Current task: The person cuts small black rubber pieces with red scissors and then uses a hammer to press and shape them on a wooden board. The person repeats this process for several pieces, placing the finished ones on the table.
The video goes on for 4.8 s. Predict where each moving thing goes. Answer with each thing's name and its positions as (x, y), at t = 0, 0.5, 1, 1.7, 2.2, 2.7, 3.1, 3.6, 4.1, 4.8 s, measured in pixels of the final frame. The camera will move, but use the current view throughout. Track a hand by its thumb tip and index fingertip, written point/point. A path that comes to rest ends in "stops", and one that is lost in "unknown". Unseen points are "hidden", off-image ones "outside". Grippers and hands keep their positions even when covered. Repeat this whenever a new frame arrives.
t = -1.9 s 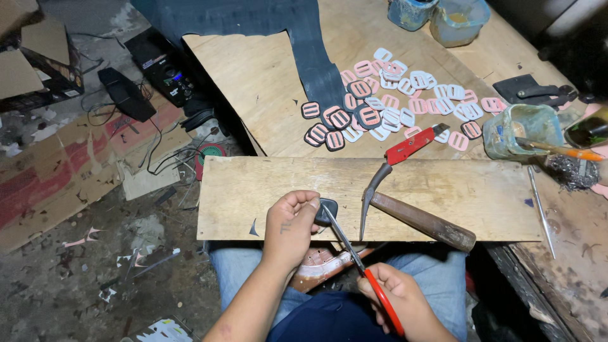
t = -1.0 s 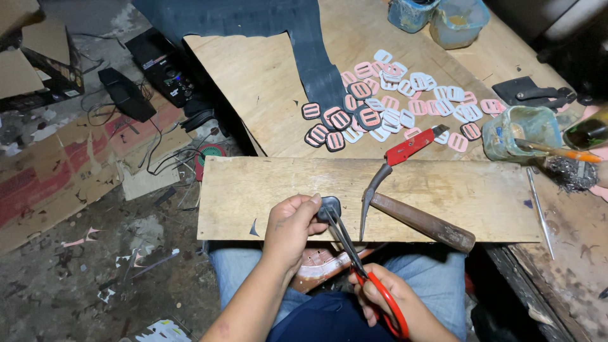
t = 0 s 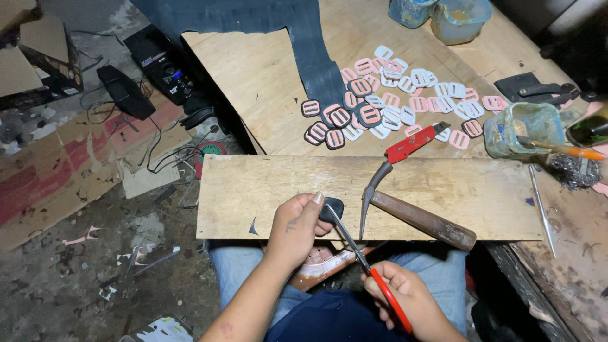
red-handled scissors: (368, 269) (397, 243) (428, 167) stops
wooden-handled hammer: (404, 211) (404, 211) (404, 211) (404, 211) (404, 211) (404, 211) (404, 211) (404, 211) (404, 211) (382, 205)
black rubber-covered pink buckle: (331, 210) (323, 205) (336, 222) (344, 226) (355, 224) (353, 230) (351, 224) (349, 227) (348, 215) (329, 204)
left hand: (319, 196)/(329, 209) (313, 196)/(319, 196) (334, 225)/(334, 213) (346, 230)/(345, 212) (356, 239)/(350, 213) (346, 233)/(349, 232) (346, 234)/(345, 217) (351, 232)/(348, 220) (341, 219)/(342, 214) (330, 213)/(325, 195)
right hand: (368, 283)/(365, 283) (400, 270)/(415, 251) (425, 192)/(432, 184) (357, 236)/(354, 224) (367, 228)/(360, 228) (365, 232)/(363, 218) (360, 235)/(362, 221) (360, 237)/(352, 223) (361, 224)/(363, 213) (378, 217)/(379, 215)

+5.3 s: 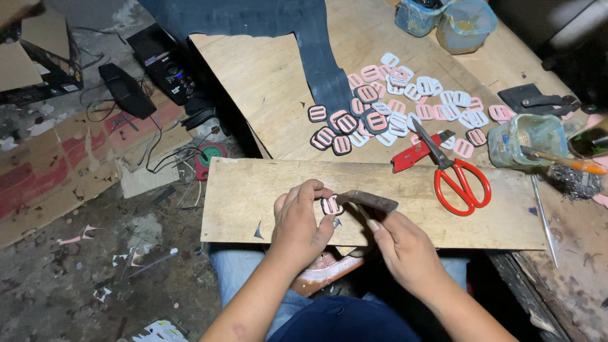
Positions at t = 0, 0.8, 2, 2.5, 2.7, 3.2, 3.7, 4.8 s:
wooden-handled hammer: (376, 211) (374, 213) (403, 263) (384, 277) (390, 269) (406, 224) (373, 217) (404, 217)
black rubber-covered pink buckle: (332, 204) (331, 206) (357, 227) (352, 223) (360, 230) (350, 212) (344, 210) (346, 197)
left hand: (331, 218)/(321, 185) (333, 223)/(322, 182) (346, 224)/(356, 213) (344, 221)/(352, 208) (346, 234)/(360, 223) (336, 230)/(343, 217) (340, 230)/(341, 217) (341, 209)/(342, 194)
right hand: (373, 228)/(374, 224) (375, 233)/(366, 220) (387, 269)/(384, 248) (371, 280)/(371, 259) (373, 275)/(371, 256) (397, 238)/(403, 213) (364, 227)/(363, 199) (402, 239)/(406, 214)

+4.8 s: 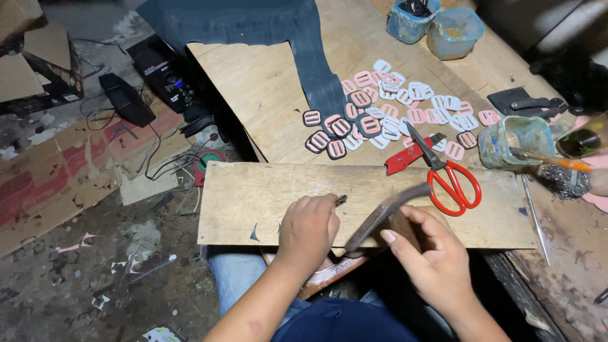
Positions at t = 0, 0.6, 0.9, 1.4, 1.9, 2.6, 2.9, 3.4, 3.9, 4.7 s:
wooden-handled hammer: (395, 219) (400, 236) (382, 268) (386, 258) (378, 266) (383, 220) (378, 230) (374, 234) (391, 213) (406, 215)
black rubber-covered pink buckle: (339, 200) (348, 231) (342, 233) (343, 232) (345, 226) (341, 218) (341, 218) (342, 219) (343, 218) (380, 147)
left hand: (334, 212)/(335, 198) (341, 234)/(351, 224) (341, 234)/(348, 227) (333, 233)/(340, 222) (333, 228)/(339, 214) (336, 236)/(337, 226) (335, 236)/(335, 230) (334, 238)/(336, 228) (341, 235)/(338, 226) (346, 180)/(336, 182)
right hand: (394, 240)/(397, 216) (382, 249)/(378, 235) (366, 268)/(365, 245) (370, 262)/(367, 245) (363, 271)/(364, 253) (369, 234)/(370, 213) (374, 247)/(365, 221) (376, 251)/(362, 221) (386, 223)/(384, 194) (388, 144)/(387, 134)

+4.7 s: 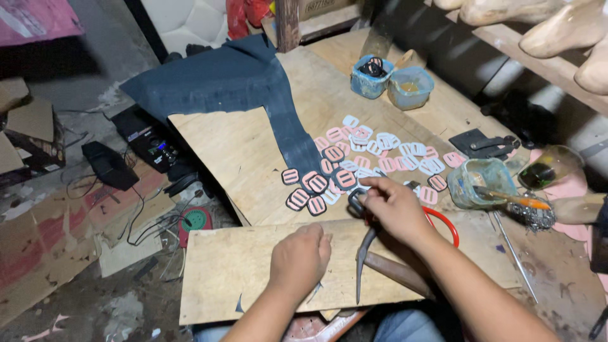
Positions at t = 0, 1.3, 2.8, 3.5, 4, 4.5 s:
wooden-handled hammer: (389, 269) (373, 268) (400, 307) stops
black rubber-covered pink buckle: (316, 205) (316, 205) (316, 205) (316, 205) (316, 205) (315, 221)
left hand: (328, 237)/(319, 240) (323, 235)/(316, 234) (336, 316)/(318, 269) (338, 293)/(321, 274) (318, 248)/(308, 250) (314, 246)/(299, 224)
right hand: (364, 198)/(362, 187) (375, 252)/(376, 234) (373, 251)/(372, 229) (375, 249)/(374, 229) (324, 216)/(331, 208) (323, 217)/(327, 209)

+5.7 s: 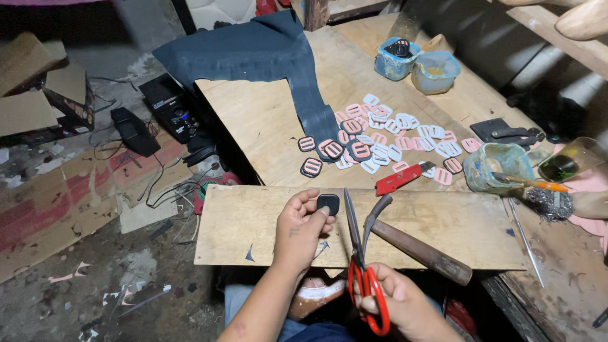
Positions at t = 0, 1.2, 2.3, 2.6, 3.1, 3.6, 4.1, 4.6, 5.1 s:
red-handled scissors: (360, 266) (370, 277) (370, 278) (370, 279) (376, 282) (378, 284) (376, 284) stops
black rubber-covered pink buckle: (328, 204) (332, 221) (331, 219) (330, 216) (330, 218) (332, 221) (335, 225) stops
left hand: (323, 211)/(318, 196) (322, 216)/(328, 209) (322, 218)/(328, 208) (324, 216)/(331, 211) (325, 222)/(326, 210) (329, 223)/(327, 214) (328, 223)/(331, 222) (330, 225)/(333, 224) (329, 226)/(332, 227)
right hand: (361, 298)/(354, 280) (381, 282)/(358, 295) (368, 292)/(366, 295) (374, 286)/(358, 295) (368, 298)/(390, 291) (369, 300)/(388, 290) (370, 303)/(375, 302) (367, 304)/(371, 299) (366, 301)/(371, 294)

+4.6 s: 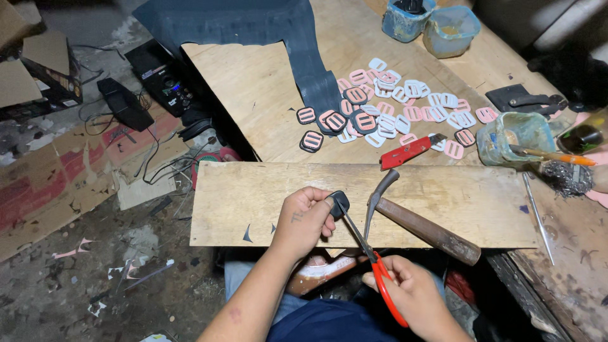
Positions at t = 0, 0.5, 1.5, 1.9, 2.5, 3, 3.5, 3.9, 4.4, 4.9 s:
black rubber-covered pink buckle: (337, 203) (338, 205) (339, 198) (339, 197) (340, 198) (329, 189) (332, 195) (334, 195) (330, 187) (332, 192)
left hand: (331, 201)/(335, 200) (331, 202)/(334, 203) (334, 201)/(334, 198) (332, 198)/(330, 198) (332, 197)/(332, 197) (324, 196)/(321, 184) (322, 188)/(327, 191) (323, 187)/(333, 191) (327, 193)/(322, 174) (323, 184)/(327, 189)
right hand: (369, 280)/(374, 276) (368, 278)/(373, 271) (361, 285)/(378, 265) (368, 272)/(357, 269) (366, 274)/(360, 267) (370, 268)/(354, 270) (376, 261)/(354, 268) (365, 266)/(357, 266) (380, 266)/(359, 269) (374, 262)/(357, 267)

